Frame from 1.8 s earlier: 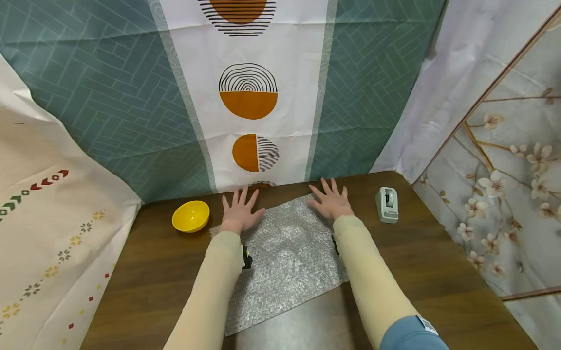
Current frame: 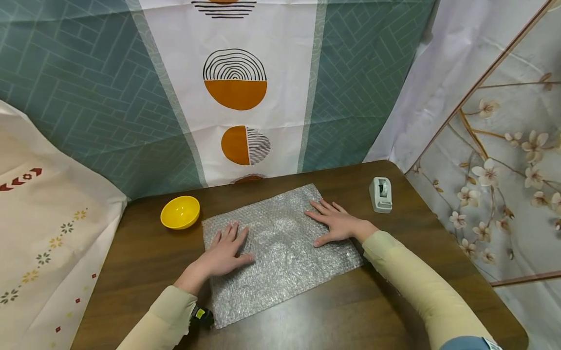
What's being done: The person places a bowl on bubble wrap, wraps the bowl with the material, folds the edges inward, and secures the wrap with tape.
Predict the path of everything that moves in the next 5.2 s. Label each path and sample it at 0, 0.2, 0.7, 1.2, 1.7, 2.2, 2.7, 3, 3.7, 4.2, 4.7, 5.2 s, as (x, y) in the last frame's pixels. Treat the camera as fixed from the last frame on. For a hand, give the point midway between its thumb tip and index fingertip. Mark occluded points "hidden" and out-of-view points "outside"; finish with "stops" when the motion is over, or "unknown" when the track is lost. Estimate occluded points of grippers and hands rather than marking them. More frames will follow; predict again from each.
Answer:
left hand: (247, 243) (246, 245) (246, 251) (245, 254) (242, 256) (241, 256) (235, 257) (227, 251) (152, 215) (166, 221) (176, 222) (175, 221)
right hand: (308, 228) (307, 228) (316, 236) (325, 241) stops

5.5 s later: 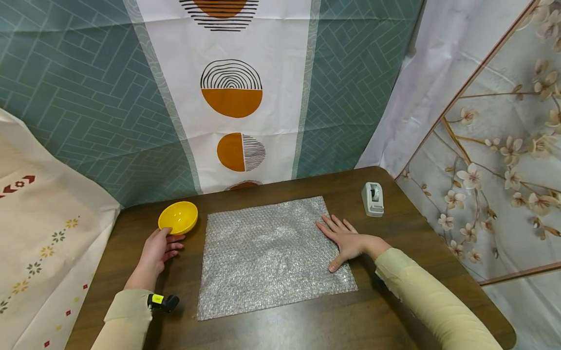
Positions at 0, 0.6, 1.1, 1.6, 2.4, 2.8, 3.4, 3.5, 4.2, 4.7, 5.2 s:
yellow bowl: (178, 219) (177, 219) (178, 218) (186, 216) (208, 217) (217, 218) (232, 221) (236, 222) (258, 233) (266, 234) (273, 239)
left hand: (170, 227) (168, 227) (170, 227) (176, 226) (196, 225) (204, 227) (217, 229) (224, 230) (243, 237) (252, 239) (258, 242)

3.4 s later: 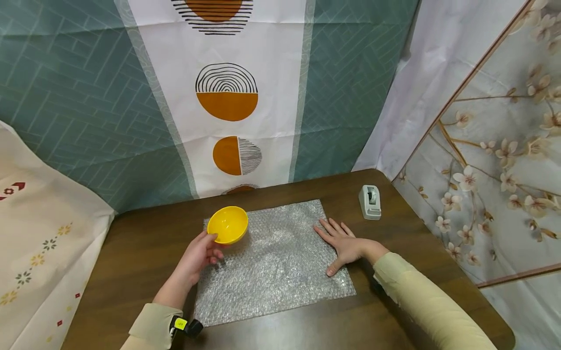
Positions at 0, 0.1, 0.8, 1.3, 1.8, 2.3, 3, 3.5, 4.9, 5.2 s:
yellow bowl: (228, 226) (233, 227) (255, 237) (263, 239) (270, 243) stops
left hand: (213, 234) (220, 235) (240, 241) (249, 244) (255, 246) (257, 248) (257, 248) (257, 246) (244, 240) (237, 233)

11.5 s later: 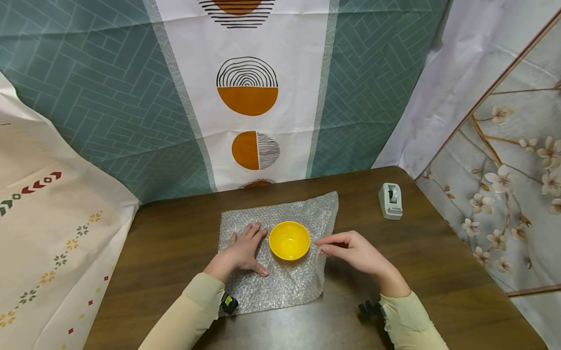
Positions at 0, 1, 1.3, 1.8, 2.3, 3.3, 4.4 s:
right hand: (317, 248) (294, 234) (292, 232) (288, 234) (286, 239) (281, 244) (280, 248)

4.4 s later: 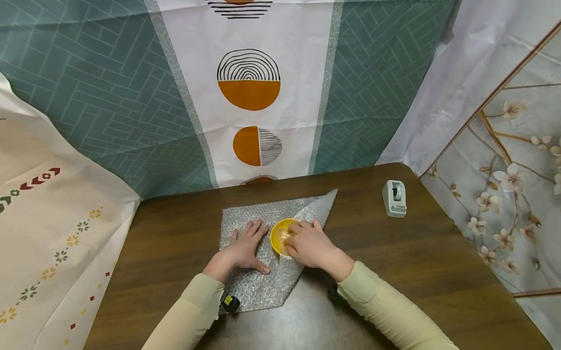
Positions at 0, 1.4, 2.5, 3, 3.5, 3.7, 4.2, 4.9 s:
left hand: (266, 248) (281, 242) (285, 250) stops
right hand: (282, 246) (291, 251) (297, 240) (329, 198) (336, 191) (333, 192) (332, 197) (335, 197)

